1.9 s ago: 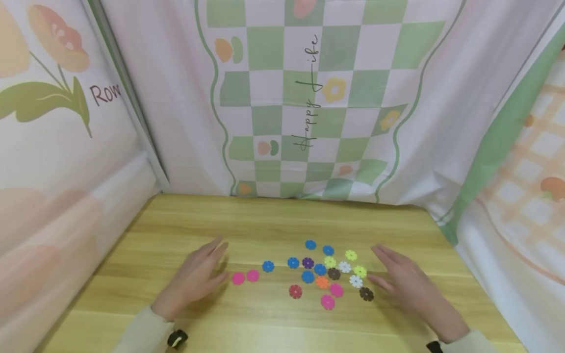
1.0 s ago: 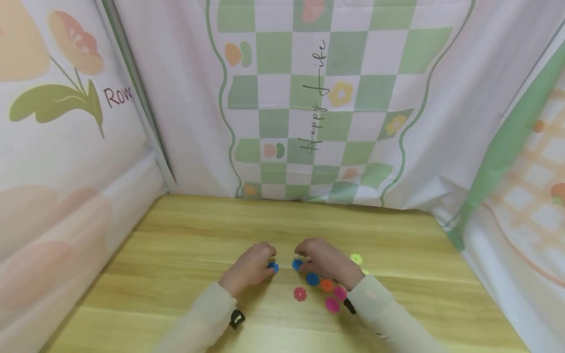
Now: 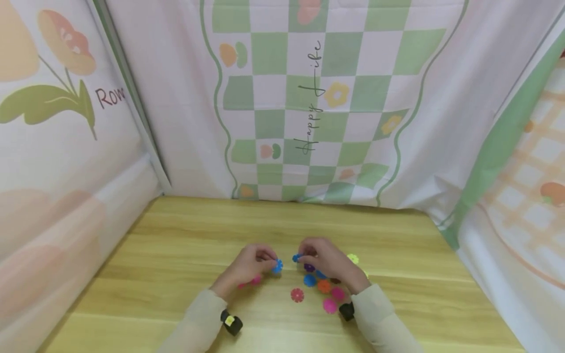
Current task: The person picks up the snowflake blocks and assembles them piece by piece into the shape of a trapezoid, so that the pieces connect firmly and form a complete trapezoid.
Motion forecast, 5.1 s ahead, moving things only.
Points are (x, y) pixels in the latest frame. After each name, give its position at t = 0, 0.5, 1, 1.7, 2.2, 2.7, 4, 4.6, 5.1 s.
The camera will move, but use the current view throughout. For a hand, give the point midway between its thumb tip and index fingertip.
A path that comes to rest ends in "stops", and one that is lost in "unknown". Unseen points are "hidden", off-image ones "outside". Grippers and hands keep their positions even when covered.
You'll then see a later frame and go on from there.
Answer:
blue snowflake block: (277, 267) (278, 255) (282, 258) (285, 261) (285, 258) (274, 253) (277, 254) (278, 258) (285, 265)
blue snowflake block: (297, 258) (297, 254) (294, 256) (295, 259) (295, 256) (283, 253) (286, 255) (288, 258) (294, 261)
blue snowflake block: (310, 280) (310, 280) (310, 280) (310, 280) (310, 280) (310, 280) (297, 253) (297, 256) (303, 256)
left hand: (289, 262) (288, 251) (293, 254) (295, 256) (294, 254) (284, 250) (287, 252) (288, 255) (296, 252)
right hand: (310, 260) (312, 256) (308, 259) (309, 261) (311, 260) (322, 283) (310, 254) (308, 256) (315, 251)

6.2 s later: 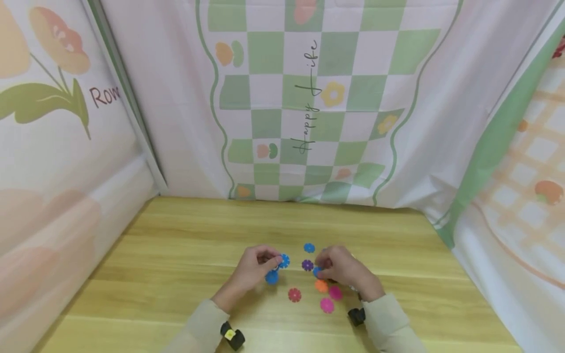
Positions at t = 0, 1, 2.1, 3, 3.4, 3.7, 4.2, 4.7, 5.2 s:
blue snowflake block: (272, 277) (278, 286) (272, 291) (273, 283) (263, 274) stops
blue snowflake block: (278, 270) (284, 276) (277, 282) (278, 274) (268, 265) (269, 263) (271, 264) (271, 263) (273, 268)
blue snowflake block: (283, 261) (289, 267) (284, 273) (285, 266) (275, 256) stops
blue snowflake block: (318, 272) (304, 258) (289, 264) (290, 257) (278, 247) stops
blue snowflake block: (309, 248) (309, 248) (309, 248) (309, 248) (309, 248) (308, 249) (297, 235) (289, 237) (286, 239)
left hand: (293, 259) (300, 265) (295, 271) (293, 262) (284, 253) stops
right hand: (327, 271) (316, 255) (301, 263) (306, 253) (323, 242) (320, 249) (308, 234) (300, 234) (298, 237)

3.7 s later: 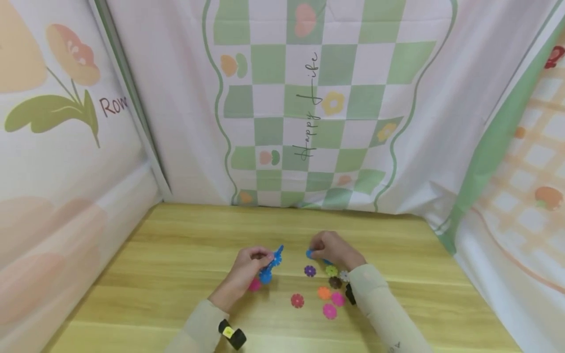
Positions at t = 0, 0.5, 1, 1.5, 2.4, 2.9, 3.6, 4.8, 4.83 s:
blue snowflake block: (266, 277) (268, 278) (268, 276) (268, 276) (277, 291) (251, 286) (225, 273) (264, 298) (264, 298)
blue snowflake block: (271, 268) (273, 269) (273, 267) (275, 272) (279, 281) (254, 276) (227, 264) (266, 286) (266, 286)
blue snowflake block: (276, 259) (279, 261) (279, 259) (279, 260) (282, 271) (257, 266) (228, 254) (268, 275) (268, 275)
blue snowflake block: (280, 251) (283, 252) (284, 250) (283, 252) (284, 262) (259, 257) (230, 245) (270, 264) (270, 264)
blue snowflake block: (310, 254) (299, 240) (291, 241) (288, 244) (287, 253) (262, 247) (230, 236) (272, 254) (272, 254)
pink snowflake block: (239, 286) (239, 286) (239, 286) (239, 286) (239, 286) (239, 286) (240, 286) (281, 244) (281, 245)
left hand: (285, 256) (288, 257) (288, 255) (288, 256) (292, 256) (273, 246) (240, 234) (282, 252) (282, 253)
right hand: (321, 253) (310, 239) (302, 238) (300, 241) (296, 247) (281, 257) (250, 286) (292, 244) (292, 244)

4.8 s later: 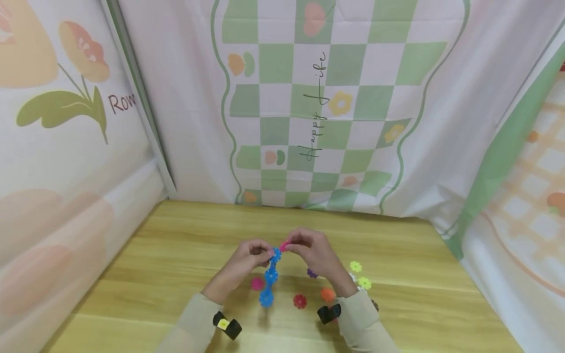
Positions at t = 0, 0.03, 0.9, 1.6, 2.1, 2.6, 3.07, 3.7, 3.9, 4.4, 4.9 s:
blue snowflake block: (267, 299) (267, 299) (259, 296) (237, 279) (246, 281) (258, 274) (261, 275) (261, 280) (261, 282) (269, 293) (271, 315)
blue snowflake block: (269, 287) (269, 287) (261, 285) (237, 268) (247, 271) (262, 268) (264, 269) (267, 276) (269, 279) (272, 285) (272, 304)
blue snowflake block: (271, 276) (271, 276) (264, 274) (237, 258) (248, 262) (264, 261) (266, 262) (268, 265) (267, 267) (274, 276) (273, 292)
blue snowflake block: (274, 265) (274, 265) (266, 263) (237, 250) (249, 252) hidden hidden hidden hidden (276, 266) (274, 282)
blue snowflake block: (275, 255) (275, 255) (267, 254) (237, 241) (250, 243) (268, 247) (271, 250) (271, 252) (270, 253) (278, 257) (274, 273)
pink snowflake block: (285, 245) (285, 246) (275, 247) (242, 234) (251, 239) (277, 243) (279, 245) (280, 248) (279, 250) (286, 250) (280, 265)
pink snowflake block: (258, 284) (258, 284) (258, 284) (256, 284) (275, 267) (292, 238) (289, 239) (288, 243) (288, 245) (292, 244) (286, 259)
left hand: (286, 254) (286, 254) (276, 253) (246, 239) (259, 242) (278, 245) (282, 247) (281, 250) (279, 252) (289, 254) (296, 255)
right hand: (296, 245) (296, 246) (287, 249) (265, 282) (283, 268) (301, 239) (301, 239) (300, 243) (299, 245) (303, 242) (297, 252)

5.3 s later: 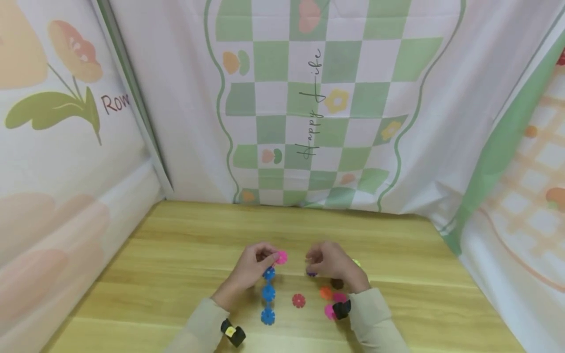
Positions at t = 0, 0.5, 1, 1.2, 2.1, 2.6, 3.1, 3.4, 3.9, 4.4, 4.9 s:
blue snowflake block: (267, 317) (269, 317) (270, 319) (268, 321) (265, 320) (267, 314) (266, 318) (267, 320) (267, 321) (265, 324) (270, 346)
blue snowflake block: (268, 305) (270, 305) (270, 307) (269, 309) (266, 307) (266, 304) (266, 306) (266, 308) (267, 309) (265, 312) (267, 333)
blue snowflake block: (268, 293) (270, 294) (271, 295) (270, 297) (266, 295) (266, 292) (266, 294) (267, 296) (267, 297) (265, 299) (266, 320)
blue snowflake block: (269, 283) (270, 284) (271, 284) (270, 286) (266, 284) (266, 281) (266, 285) (266, 287) (267, 287) (265, 289) (264, 308)
blue snowflake block: (269, 274) (270, 274) (271, 275) (270, 277) (266, 274) (266, 271) (266, 274) (266, 276) (266, 276) (265, 279) (263, 296)
pink snowflake block: (281, 257) (282, 258) (282, 260) (281, 261) (278, 260) (277, 257) (277, 260) (279, 261) (279, 262) (279, 263) (272, 276)
purple snowflake block: (312, 272) (301, 255) (290, 251) (288, 252) (284, 253) (282, 249) (282, 250) (283, 251) (285, 252) (281, 260) (277, 268)
blue snowflake block: hidden hidden hidden hidden hidden (330, 259) (319, 258) (298, 247) (292, 244) (288, 248) (282, 260)
right hand: (318, 265) (310, 254) (302, 247) (299, 250) (305, 246) (341, 255) (330, 254) (311, 244) (304, 241) (300, 245) (293, 253)

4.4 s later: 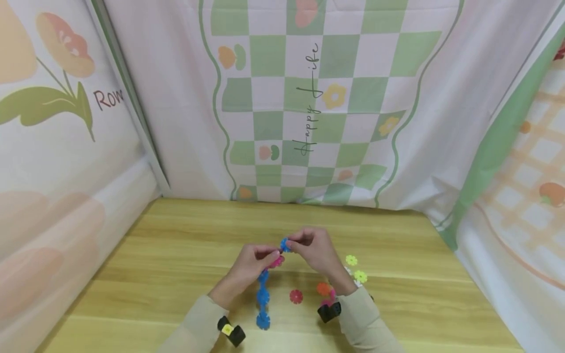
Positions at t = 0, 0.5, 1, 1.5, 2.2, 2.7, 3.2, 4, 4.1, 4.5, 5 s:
blue snowflake block: (263, 321) (268, 343) (271, 330) (273, 324) (296, 311) (298, 313) (304, 310) (307, 285) (305, 282) stops
blue snowflake block: (263, 309) (266, 330) (266, 319) (267, 315) (289, 304) (291, 305) (296, 304) (299, 281) (297, 279) stops
blue snowflake block: (263, 296) (264, 317) (263, 308) (261, 305) (281, 297) (283, 299) (288, 298) (291, 279) (289, 276) stops
blue snowflake block: (263, 286) (262, 305) (259, 298) (256, 296) (273, 291) (275, 292) (280, 292) (282, 275) (281, 273) stops
blue snowflake block: (263, 277) (261, 293) (255, 288) (251, 286) (265, 284) (268, 284) (272, 286) (273, 272) (272, 271) stops
pink snowflake block: hidden (265, 283) (258, 278) (254, 276) (263, 274) (266, 275) (270, 276) (270, 265) stops
pink snowflake block: (277, 260) (270, 274) (260, 268) (256, 266) (262, 264) (265, 265) (268, 266) (266, 258) stops
purple snowflake block: (279, 257) (275, 265) (263, 258) (256, 256) (261, 254) (264, 256) (266, 256) hidden hidden hidden hidden
blue snowflake block: (286, 245) (280, 257) (265, 249) (258, 247) (261, 245) (263, 246) (264, 247) (258, 241) stops
red snowflake block: (297, 296) (297, 296) (297, 296) (299, 301) (272, 253) (271, 251) (271, 250) (269, 244) stops
left hand: (293, 252) (291, 249) (275, 244) (269, 244) (271, 242) (274, 243) (276, 244) stops
right hand: (298, 242) (291, 250) (307, 288) (309, 300) (286, 257) (283, 253) (282, 253) (319, 258) (325, 265) (334, 293) (332, 283)

